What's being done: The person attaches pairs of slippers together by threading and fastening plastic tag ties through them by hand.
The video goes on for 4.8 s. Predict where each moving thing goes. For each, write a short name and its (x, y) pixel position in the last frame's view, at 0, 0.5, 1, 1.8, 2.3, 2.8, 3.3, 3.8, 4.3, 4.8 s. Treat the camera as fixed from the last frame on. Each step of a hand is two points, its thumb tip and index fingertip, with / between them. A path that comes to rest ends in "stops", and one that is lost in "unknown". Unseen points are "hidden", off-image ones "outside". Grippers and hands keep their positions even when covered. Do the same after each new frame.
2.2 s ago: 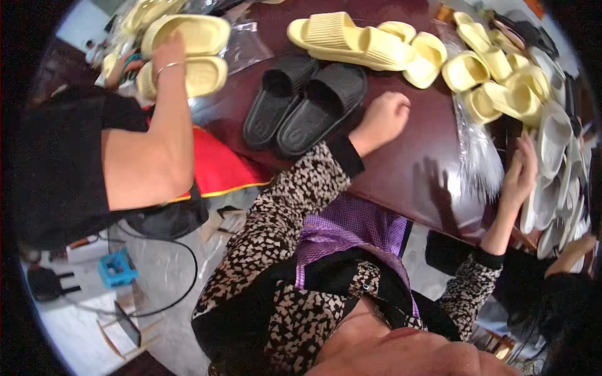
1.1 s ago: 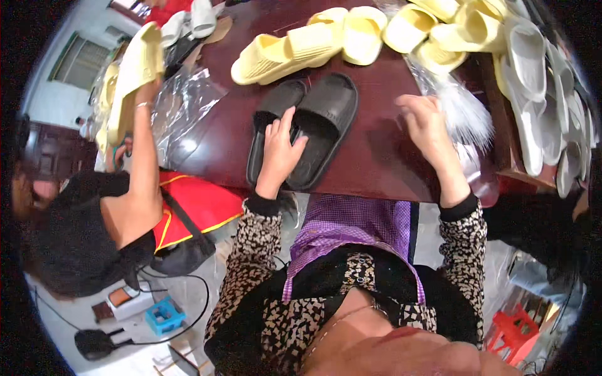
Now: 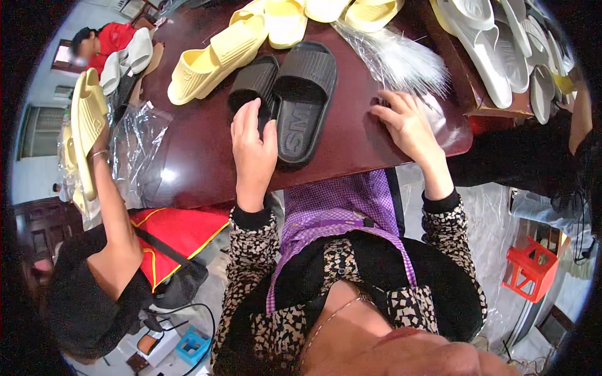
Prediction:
black slipper: (304, 102) (304, 102) (306, 100) (285, 100) (299, 106) stops
clear plastic tag tie: hidden (392, 146) (405, 159) (474, 146) (461, 159) (470, 145) (472, 142) (467, 140) hidden hidden
left hand: (270, 123)/(257, 101) (318, 141)/(315, 122) (341, 136)/(344, 118) (325, 121)/(323, 102) (342, 129)/(342, 110) (355, 129)/(356, 114) (361, 134)/(362, 120) (374, 144)/(375, 130) (360, 150)/(362, 136) (348, 171)/(348, 156)
right hand: (390, 118)/(380, 109) (406, 152)/(405, 151) (431, 171)/(430, 171) (529, 185)/(525, 178) (508, 156)/(506, 146) (510, 148)/(508, 139) (506, 146)/(505, 136) (503, 140)/(501, 131) (493, 148)/(497, 140) (411, 78)/(399, 59)

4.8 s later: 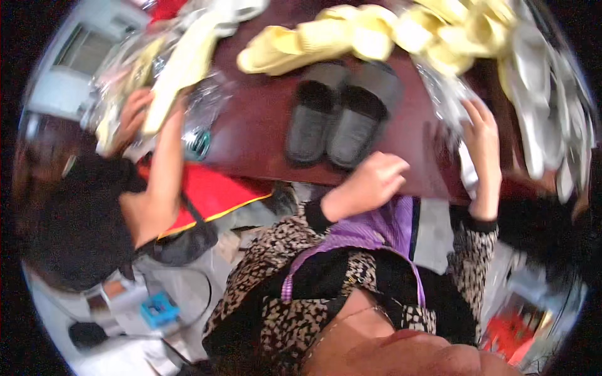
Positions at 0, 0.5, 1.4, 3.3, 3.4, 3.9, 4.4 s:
clear plastic tag tie: hidden hidden hidden hidden hidden (480, 116) (474, 171)
left hand: (403, 180)/(406, 167) (399, 201)/(403, 186) (454, 156)/(450, 154) (419, 113)/(426, 103) (422, 105)/(428, 94) (455, 101)/(459, 90) (451, 94)/(461, 91)
right hand: (471, 122)/(468, 103) (471, 143)/(471, 139) (466, 151)/(465, 146) (466, 98)/(464, 96) (471, 100)/(469, 97) (493, 113)/(490, 109) (491, 147)/(488, 145)

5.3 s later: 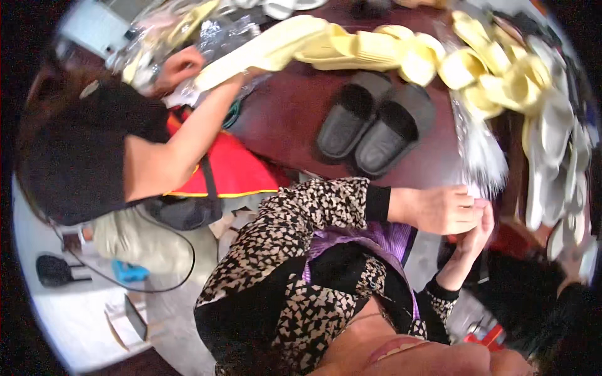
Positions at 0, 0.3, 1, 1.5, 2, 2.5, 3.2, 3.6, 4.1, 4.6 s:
clear plastic tag tie: (473, 207) (424, 201) (374, 150) (405, 174) (418, 122) (423, 135) (376, 182) (406, 136) (418, 117) (410, 115)
left hand: (460, 225)/(465, 218) (411, 210)/(418, 201) (393, 193)/(395, 188) (389, 189)/(393, 186) (389, 174)/(392, 172) (381, 175)/(384, 172) (364, 185)/(367, 183) (395, 144)/(393, 140) (406, 135)/(402, 136) (404, 141)/(401, 142)
right hand: (476, 202)/(474, 201) (433, 202)/(430, 202) (416, 192)/(411, 188) (421, 183)/(415, 173) (421, 178)/(417, 167) (418, 182)/(415, 170) (405, 187)/(402, 180) (422, 137)/(419, 136) (448, 123)/(443, 114) (435, 92)/(434, 87)

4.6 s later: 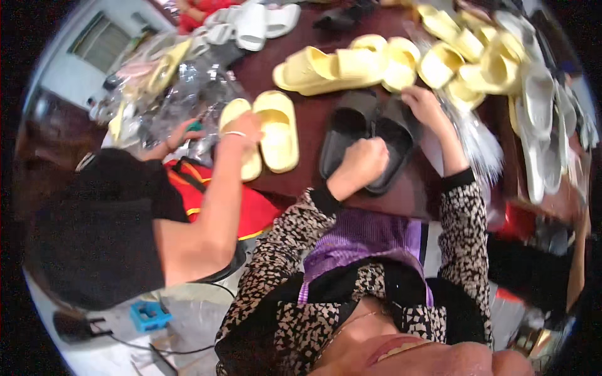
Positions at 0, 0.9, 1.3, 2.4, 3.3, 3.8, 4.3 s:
clear plastic tag tie: (384, 124) (375, 114) (381, 108) (388, 131) (344, 154) (356, 155) (355, 138)
left hand: (382, 150)/(380, 151) (387, 145)/(383, 145) (397, 140)/(392, 138) (388, 150)/(385, 146) (326, 165)/(325, 165) (340, 154)/(337, 154) (336, 157)/(334, 156)
right hand: (404, 95)/(402, 91) (384, 85)/(389, 84) (397, 80)/(396, 77) (400, 76)/(401, 68) (378, 93)/(376, 91) (376, 97)/(374, 96) (372, 98)/(370, 99)

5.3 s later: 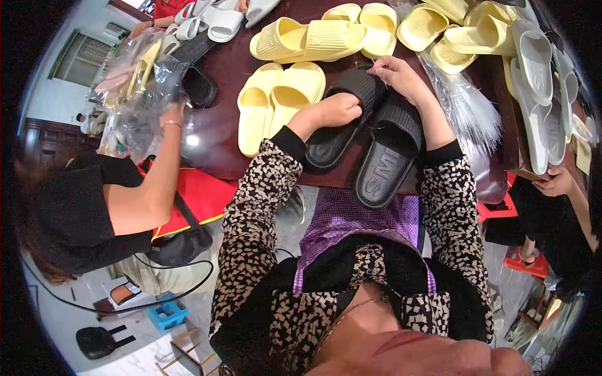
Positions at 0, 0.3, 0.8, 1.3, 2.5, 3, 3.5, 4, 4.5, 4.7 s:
black slipper: (342, 122) (337, 129) (343, 129) (356, 122) stops
clear plastic tag tie: (367, 71) (358, 74) (366, 73) (386, 67) (395, 68) stops
left hand: (358, 110)/(358, 110) (351, 122)/(350, 122) (358, 119)/(359, 118) (383, 74)/(386, 69) (392, 67)/(393, 70) (389, 65)/(389, 68) (389, 65)/(388, 68) (389, 66)/(388, 65) (387, 68)/(385, 70) (385, 68)/(383, 68)
right hand: (375, 71)/(371, 71) (365, 74)/(362, 75) (368, 63)/(367, 66) (389, 63)/(386, 63) (403, 70)/(401, 65) stops

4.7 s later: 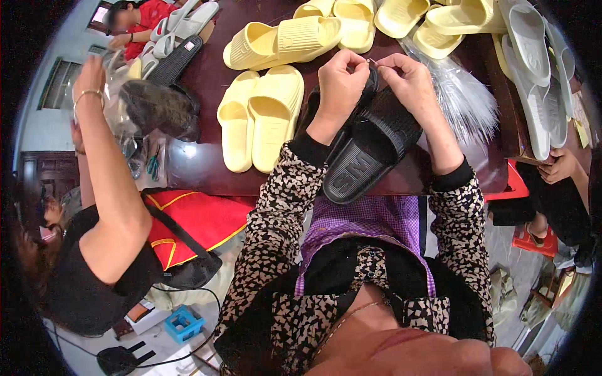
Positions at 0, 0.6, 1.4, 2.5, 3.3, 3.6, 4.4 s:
black slipper: (345, 124) (345, 124) (345, 124) (345, 124) (345, 124) (345, 124) (329, 108)
black slipper: (373, 147) (373, 147) (373, 147) (373, 147) (373, 147) (373, 147) (384, 108)
clear plastic tag tie: (372, 61) (369, 63) (370, 62) (329, 95) (335, 89) (354, 63) (354, 63)
left hand: (365, 64)/(362, 65) (364, 64)/(362, 65) (367, 62)/(369, 62) (364, 74)/(367, 73) (366, 78)/(368, 79) (334, 63)/(333, 52) (308, 82)/(311, 73)
right hand: (385, 67)/(381, 62) (381, 69)/(378, 65) (384, 69)/(379, 63) (375, 77)/(373, 76) (375, 76)/(373, 75) (383, 67)/(382, 59) (346, 122)/(342, 98)

